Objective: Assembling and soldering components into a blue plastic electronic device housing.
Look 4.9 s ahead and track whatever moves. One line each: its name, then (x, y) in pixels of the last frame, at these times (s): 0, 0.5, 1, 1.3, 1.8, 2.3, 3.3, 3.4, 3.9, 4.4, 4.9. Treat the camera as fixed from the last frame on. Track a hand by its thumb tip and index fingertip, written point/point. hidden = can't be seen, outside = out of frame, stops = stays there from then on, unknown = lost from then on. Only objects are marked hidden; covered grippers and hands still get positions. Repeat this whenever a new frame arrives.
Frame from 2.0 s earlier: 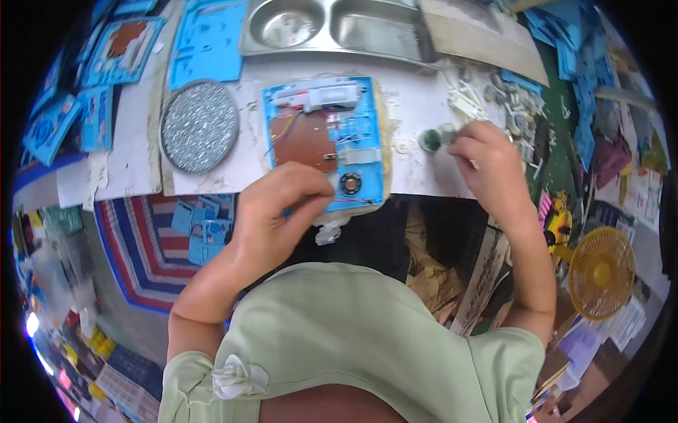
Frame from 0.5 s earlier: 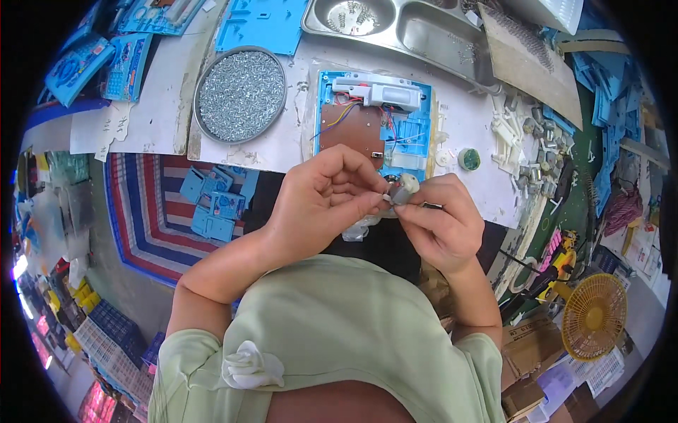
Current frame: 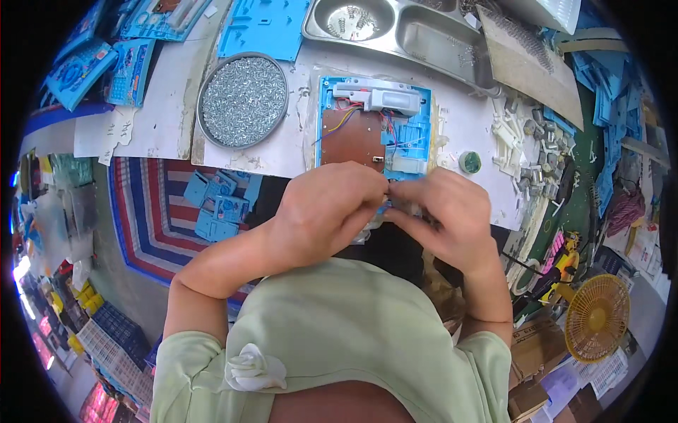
small silver motor: (427, 188) (447, 185) (465, 182) (455, 149) (412, 141) hidden hidden hidden (415, 140) stops
black-handled soldering iron: hidden hidden hidden hidden hidden hidden hidden hidden (593, 246) (566, 262) (474, 221)
thin yellow and black wires: (338, 125) (338, 125) (338, 125) (338, 125) (338, 125) (359, 115) (414, 139) (417, 139) hidden hidden hidden
left hand: (371, 200)/(373, 195) (377, 210)/(383, 198) (377, 157)/(390, 141) (374, 170)/(393, 160) (344, 175)/(353, 164) (344, 128)/(348, 117) (400, 140)/(409, 130) (402, 142)/(411, 132) (397, 147)/(405, 140) stops
right hand: (394, 215)/(398, 190) (401, 217)/(400, 206) (460, 193)/(472, 171) (453, 161)/(457, 138) (418, 152)/(421, 132) (404, 145)/(393, 126) (413, 148)/(424, 138) (415, 150)/(427, 139) (589, 252)/(588, 244) (569, 270)/(574, 263) (457, 226)/(472, 212)

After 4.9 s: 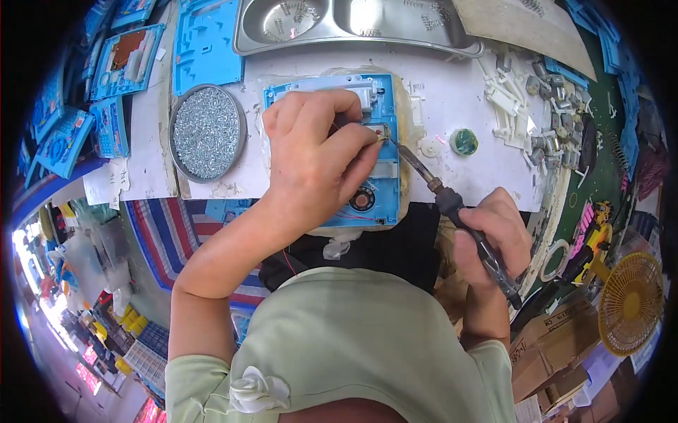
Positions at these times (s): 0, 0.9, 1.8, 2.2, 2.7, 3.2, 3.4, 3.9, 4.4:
black-handled soldering iron: (466, 220) (461, 221) (472, 210) (465, 204) (462, 199) (466, 201) (466, 200) (495, 192) (486, 191)
left hand: (365, 146)/(369, 137) (367, 147)/(367, 139) (358, 139)/(371, 128) (359, 135)/(372, 124) (361, 137)/(370, 126) (362, 137)/(371, 127) (362, 138)/(370, 126) (253, 131)/(257, 110) (287, 161)/(279, 151)
right hand: (449, 226)/(463, 209) (447, 228)/(460, 213) (460, 215)/(476, 196) (451, 211)/(466, 193) (450, 207)/(464, 188) (455, 207)/(468, 188) (456, 207)/(470, 188) (489, 201)/(503, 185) (479, 200)/(493, 181)

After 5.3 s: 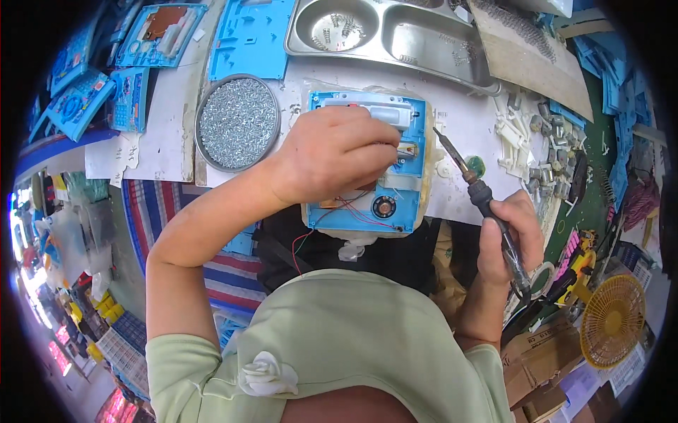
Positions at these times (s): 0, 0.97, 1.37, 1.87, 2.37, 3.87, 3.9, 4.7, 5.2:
black-handled soldering iron: (488, 209) (448, 204) (444, 200) (447, 202) (460, 204) (443, 191) (442, 191) (443, 190) (468, 210)
left hand: (376, 164)/(392, 153) (356, 137)/(356, 126) (357, 136)/(356, 125) (357, 135)/(355, 125) (352, 135)/(355, 122) (362, 137)/(355, 140) stops
right hand: (482, 216)/(497, 201) (438, 213)/(452, 195) (436, 206)/(448, 190) (436, 211)/(448, 195) (450, 216)/(466, 196) (432, 191)/(436, 178) (431, 191)/(435, 178) (430, 191)/(436, 177) (457, 215)/(466, 202)

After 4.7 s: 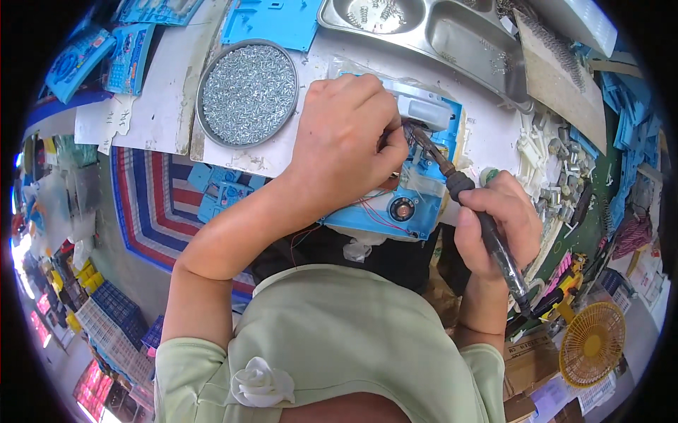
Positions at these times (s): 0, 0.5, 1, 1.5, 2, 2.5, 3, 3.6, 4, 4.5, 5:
black-handled soldering iron: (472, 204) (498, 232) (530, 236) (525, 207) (490, 268) (478, 261) (495, 267) (503, 265) (500, 264) (486, 267) (486, 266)
left hand: (390, 130)/(384, 131) (390, 127)/(384, 131) (398, 190)/(418, 181) (408, 179)/(415, 170) (394, 198)/(396, 188) (392, 196)/(399, 187) (390, 194)/(396, 188) (389, 196)/(403, 190) (393, 198)/(404, 191) stops
right hand: (458, 202)/(469, 189) (479, 230)/(492, 219) (509, 231)/(524, 217) (427, 189)/(464, 157) (480, 270)/(481, 257) (463, 260)/(467, 251) (489, 277)/(491, 259) (496, 275)/(496, 255) (491, 276)/(492, 257) (465, 266)/(470, 254) (463, 266)/(469, 254)

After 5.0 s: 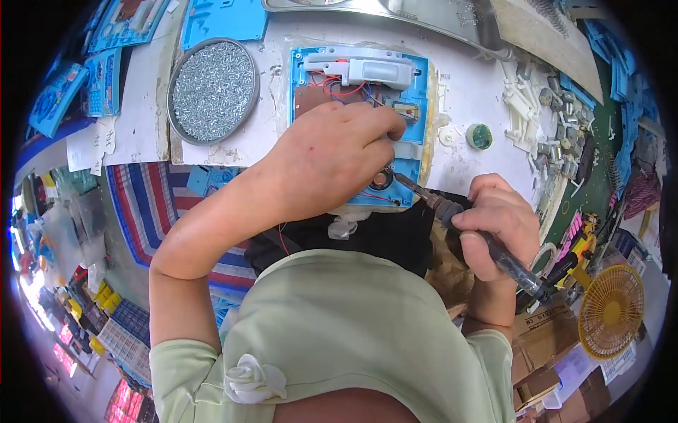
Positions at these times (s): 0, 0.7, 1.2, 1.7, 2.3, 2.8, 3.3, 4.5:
black-handled soldering iron: (464, 226) (476, 241) (512, 233) (570, 254) (617, 236) (620, 221) stops
left hand: (372, 171)/(377, 158) (371, 167)/(377, 157) (369, 192)/(388, 181) (359, 189)/(370, 166) (301, 160)/(292, 146) (340, 163)/(352, 145) (380, 138)/(399, 113) (379, 142)/(396, 111)
right hand: (454, 232)/(459, 219) (462, 245)/(472, 230) (509, 239)/(517, 220) (586, 259)/(579, 248) (621, 212)/(614, 205) (417, 114)/(437, 115) (419, 117)/(433, 118) (414, 107)/(427, 104)

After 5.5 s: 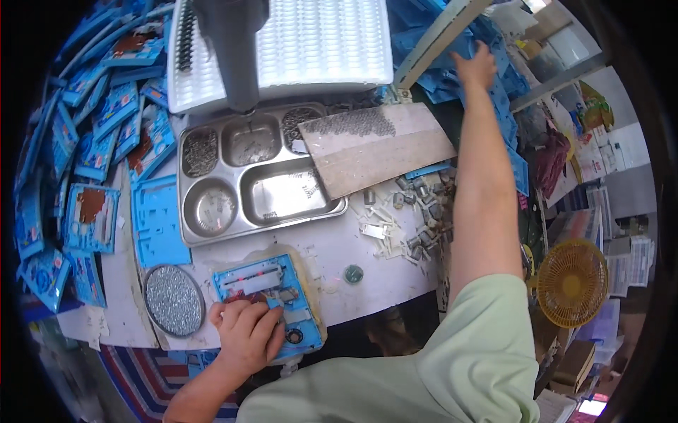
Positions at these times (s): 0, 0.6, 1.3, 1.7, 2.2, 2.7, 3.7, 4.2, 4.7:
blue plastic back cover: hidden (505, 94) (261, 288) (271, 304) (268, 306) (266, 307) (263, 305) (261, 329) (261, 329)
left hand: (277, 328)/(276, 312) (288, 317)/(284, 291) (252, 319)/(219, 271) (254, 321)/(220, 277) (252, 324)/(221, 292) (246, 330)/(229, 307) (258, 355)/(237, 310) (182, 302)/(180, 303) (172, 293)/(170, 293)
right hand: (452, 53)/(476, 45) (522, 94)/(522, 92) (323, 310)/(334, 257) (322, 320)/(324, 283) (321, 327)/(313, 283) (316, 327)/(301, 288) (311, 327)/(311, 283) (197, 285)/(193, 277) (173, 275)/(176, 262)

